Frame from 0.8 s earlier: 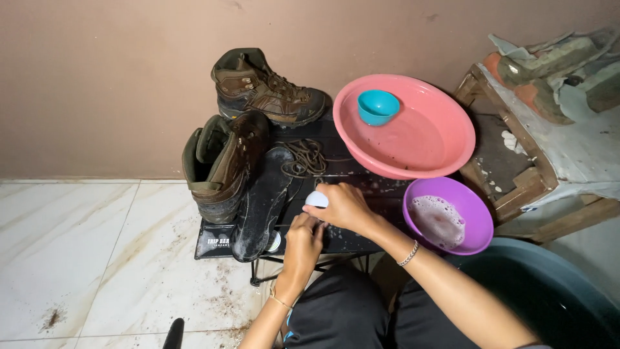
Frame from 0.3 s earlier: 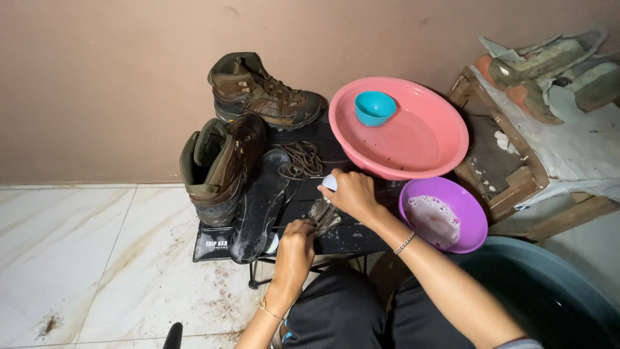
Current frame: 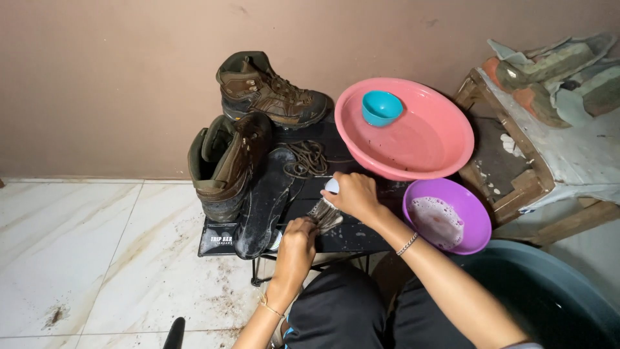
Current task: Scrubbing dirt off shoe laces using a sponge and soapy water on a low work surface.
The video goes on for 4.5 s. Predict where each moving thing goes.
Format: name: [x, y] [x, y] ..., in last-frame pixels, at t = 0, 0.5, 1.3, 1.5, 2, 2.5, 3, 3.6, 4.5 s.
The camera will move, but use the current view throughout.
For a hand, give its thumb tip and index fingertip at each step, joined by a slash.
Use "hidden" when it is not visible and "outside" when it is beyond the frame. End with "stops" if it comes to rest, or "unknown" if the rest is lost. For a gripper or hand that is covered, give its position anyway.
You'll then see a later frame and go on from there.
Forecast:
white scrub brush: [332, 187] [324, 214] [336, 186] [331, 198] [339, 179] [430, 214] [334, 198] [355, 179] hidden
soapy bundled shoelace: [325, 215] [311, 228] [325, 209] [320, 214] [325, 207] [332, 198] [323, 219] [296, 185] [317, 165]
left hand: [319, 230]/[316, 229] [315, 232]/[308, 228] [316, 225]/[312, 224] [315, 223]/[312, 224] [311, 224]/[307, 221] [325, 206]/[325, 204] [322, 218]/[323, 216] [288, 185]/[292, 178] [300, 185]/[292, 170]
right hand: [324, 194]/[337, 187] [310, 214]/[321, 206] [328, 192]/[342, 187] [321, 199]/[335, 192] [330, 184]/[345, 179] [412, 213]/[427, 204] [326, 200]/[336, 191] [352, 187]/[362, 174] [324, 162]/[328, 155]

